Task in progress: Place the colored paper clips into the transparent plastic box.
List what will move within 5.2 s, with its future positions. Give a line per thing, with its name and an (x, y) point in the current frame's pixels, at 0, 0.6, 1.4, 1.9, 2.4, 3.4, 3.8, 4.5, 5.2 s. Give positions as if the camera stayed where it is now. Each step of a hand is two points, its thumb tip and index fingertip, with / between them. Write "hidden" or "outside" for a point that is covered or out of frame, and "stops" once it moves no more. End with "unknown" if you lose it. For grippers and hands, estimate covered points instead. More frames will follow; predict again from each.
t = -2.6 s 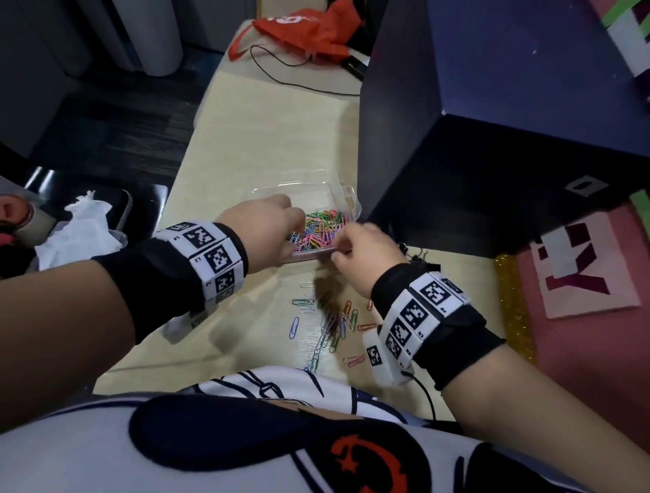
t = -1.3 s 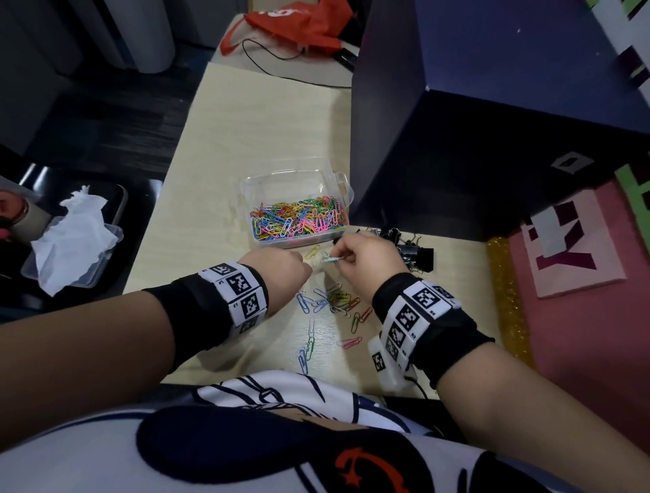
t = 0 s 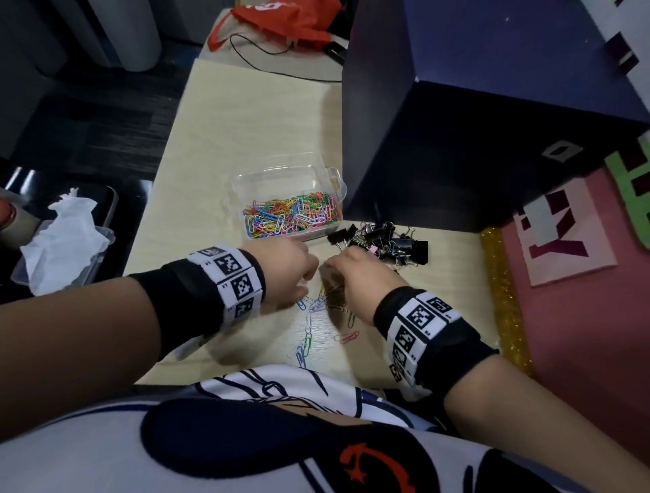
bunch of colored paper clips: (319, 310) (322, 305) (317, 298) (304, 210) hidden hidden hidden hidden hidden
small bunch of colored paper clips: hidden hidden hidden (324, 297) (310, 296) (333, 301) (334, 300) (322, 290) (327, 217)
left hand: (309, 287)/(307, 274) (312, 325)/(308, 284) (303, 289)/(296, 281) (294, 217)/(289, 210) (282, 297)/(284, 277) (281, 221)/(283, 221) (287, 255)/(298, 250) (291, 266)/(290, 266) (283, 208)/(278, 211)
right hand: (358, 287)/(324, 264) (345, 321)/(334, 287) (335, 293)/(328, 278) (310, 218)/(315, 210) (308, 312)/(303, 273) (310, 228)/(309, 221) (338, 309)/(329, 271) (333, 294)/(329, 286) (328, 225)/(331, 209)

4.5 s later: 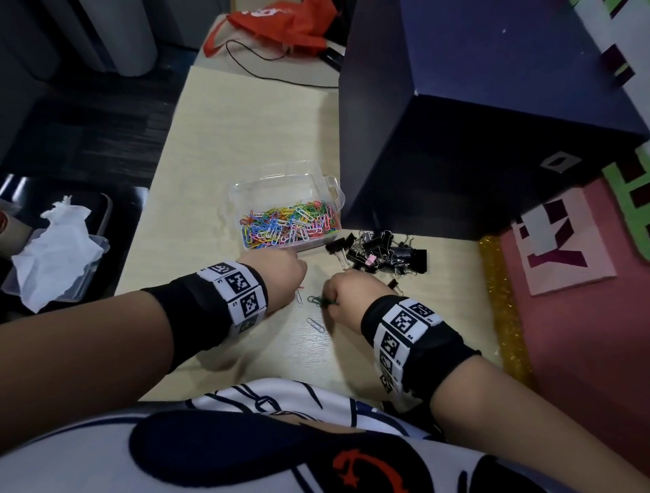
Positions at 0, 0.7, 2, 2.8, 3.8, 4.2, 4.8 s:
small bunch of colored paper clips: (321, 301) (326, 227) hidden hidden hidden hidden hidden
orange paper clip: hidden hidden hidden hidden (325, 303) (323, 302) (307, 234)
left hand: (290, 276)/(288, 276) (281, 218)/(276, 221) (287, 265)/(281, 263) (307, 287)/(315, 284) (276, 272)/(294, 243) (290, 274)/(300, 221) (280, 271)/(278, 211)
right hand: (332, 305)/(328, 296) (327, 236)/(330, 218) (324, 312)/(325, 299) (364, 297)/(365, 282) (345, 298)/(332, 288) (338, 297)/(334, 289) (312, 239)/(310, 235)

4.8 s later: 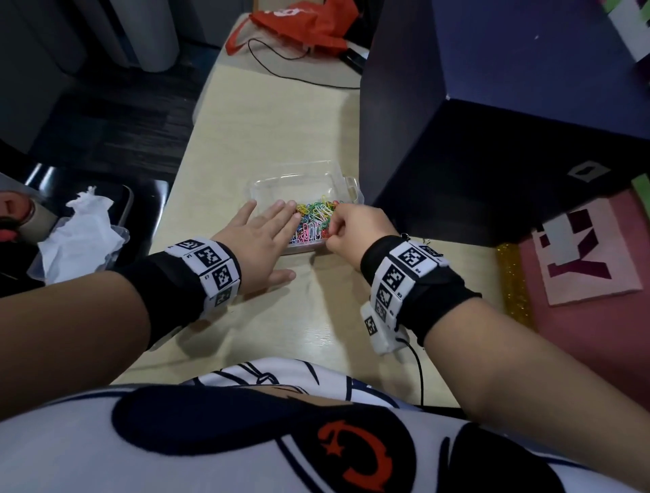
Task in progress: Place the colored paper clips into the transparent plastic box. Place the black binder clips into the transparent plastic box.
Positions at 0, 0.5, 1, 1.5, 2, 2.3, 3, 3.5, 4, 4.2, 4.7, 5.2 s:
transparent plastic box: (304, 206) (304, 206) (290, 234) (295, 248) (310, 255) (316, 261) (298, 268) (286, 226) (289, 219) stops
bunch of black binder clips: (407, 261) (407, 261) (389, 259) (401, 277) (391, 275) (424, 275) (424, 275) (382, 280) (373, 297) (372, 297) (384, 294) (358, 285)
left hand: (297, 269)/(298, 209) (300, 252)/(296, 200) (260, 226)/(262, 225) (257, 245)/(267, 247) (307, 311)/(293, 302) (315, 282)/(305, 279) (264, 292)/(257, 286) (288, 262)/(277, 263) (337, 307)/(365, 281) (319, 305)/(349, 280) (356, 293)/(372, 268) (296, 244)/(301, 230)
right hand: (331, 238)/(329, 234) (341, 235)/(319, 219) (372, 274)/(388, 242) (388, 295)/(412, 258) (387, 294)/(404, 261) (356, 273)/(361, 245) (318, 274)/(332, 241) (378, 307)/(396, 265) (381, 317)/(384, 283) (392, 308)/(389, 285) (414, 279)/(409, 271) (346, 240)/(341, 225)

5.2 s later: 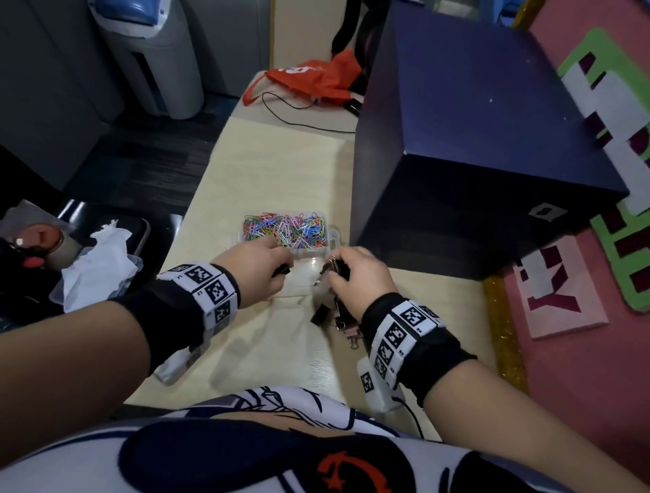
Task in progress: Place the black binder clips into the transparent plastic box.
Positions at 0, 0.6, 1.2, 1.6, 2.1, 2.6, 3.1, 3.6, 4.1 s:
bunch of black binder clips: (341, 313) (345, 311) (360, 325) (363, 331) (345, 329) (340, 317) (326, 319) (326, 313) (278, 268)
left hand: (286, 274)/(291, 261) (310, 312)/(325, 302) (298, 320)/(323, 308) (314, 312)/(335, 296) (284, 307)/(298, 287) (259, 299)/(256, 285) (301, 329)/(311, 311) (288, 327)/(302, 321) (279, 264)/(287, 262)
right hand: (331, 271)/(327, 257) (351, 304)/(353, 271) (385, 317)/(374, 295) (391, 325)/(383, 310) (337, 283)/(338, 272) (340, 292)/(369, 277) (327, 311)/(339, 293) (338, 326)/(335, 311) (322, 265)/(321, 259)

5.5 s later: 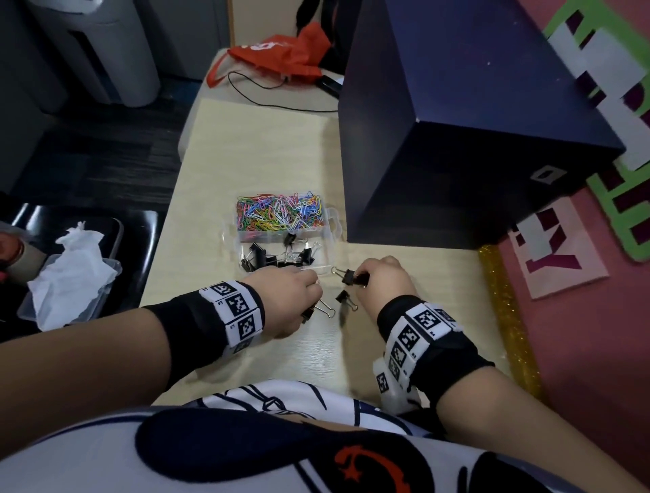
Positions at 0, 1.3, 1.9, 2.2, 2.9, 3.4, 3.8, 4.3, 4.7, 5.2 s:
black binder clip: hidden (318, 323) (318, 323) (318, 323) (318, 323) (325, 301) (319, 298) stops
black binder clip: hidden (290, 291) (290, 291) (289, 291) (305, 281) hidden hidden hidden hidden hidden
small black binder clip: hidden hidden hidden hidden (357, 288) (310, 281) (310, 281) (310, 281) (307, 288) (301, 301)
left hand: (301, 314)/(310, 295) (257, 293)/(270, 285) (266, 301)/(278, 293) (288, 268)/(292, 254) (273, 292)/(283, 286) (278, 310)/(291, 299) (266, 260)/(281, 240) (244, 251)/(258, 247) (277, 256)/(286, 245) (278, 273)/(281, 268)
right hand: (366, 286)/(355, 277) (330, 306)/(328, 292) (331, 269)/(335, 259) (366, 273)/(375, 261) (370, 298)/(373, 286) (330, 310)/(325, 293) (344, 282)/(335, 274) (328, 249)/(322, 247) (319, 305)/(310, 282) (328, 299)/(318, 290)

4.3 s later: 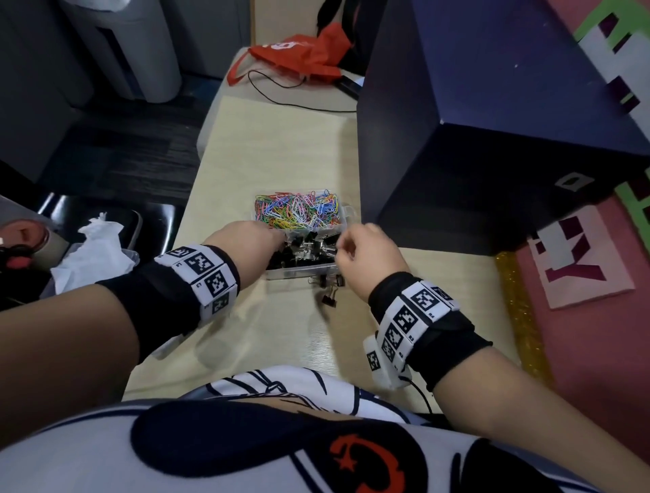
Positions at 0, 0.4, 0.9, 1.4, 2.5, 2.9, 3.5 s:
transparent plastic box: (299, 233) (299, 233) (299, 233) (302, 243) (329, 288) (349, 310) (351, 315)
bunch of black binder clips: (304, 252) (304, 252) (304, 252) (303, 269) (367, 323) (424, 361) (446, 385)
black binder clip: (329, 300) (328, 300) (330, 298) (336, 253) hidden hidden hidden
small black binder clip: (322, 282) (319, 287) (314, 299) (314, 299) (403, 313) (399, 314) hidden
left hand: (260, 247)/(273, 244) (292, 254)/(301, 243) (292, 271)/(295, 266) (281, 239)/(278, 235) (288, 258)/(275, 260) (302, 297)/(287, 306) (303, 301)/(288, 314)
right hand: (342, 249)/(337, 247) (331, 304)/(323, 281) (340, 299)/(331, 289) (339, 261)/(337, 250) (395, 308)/(410, 308) (390, 310)/(401, 306) (392, 323)/(403, 330)

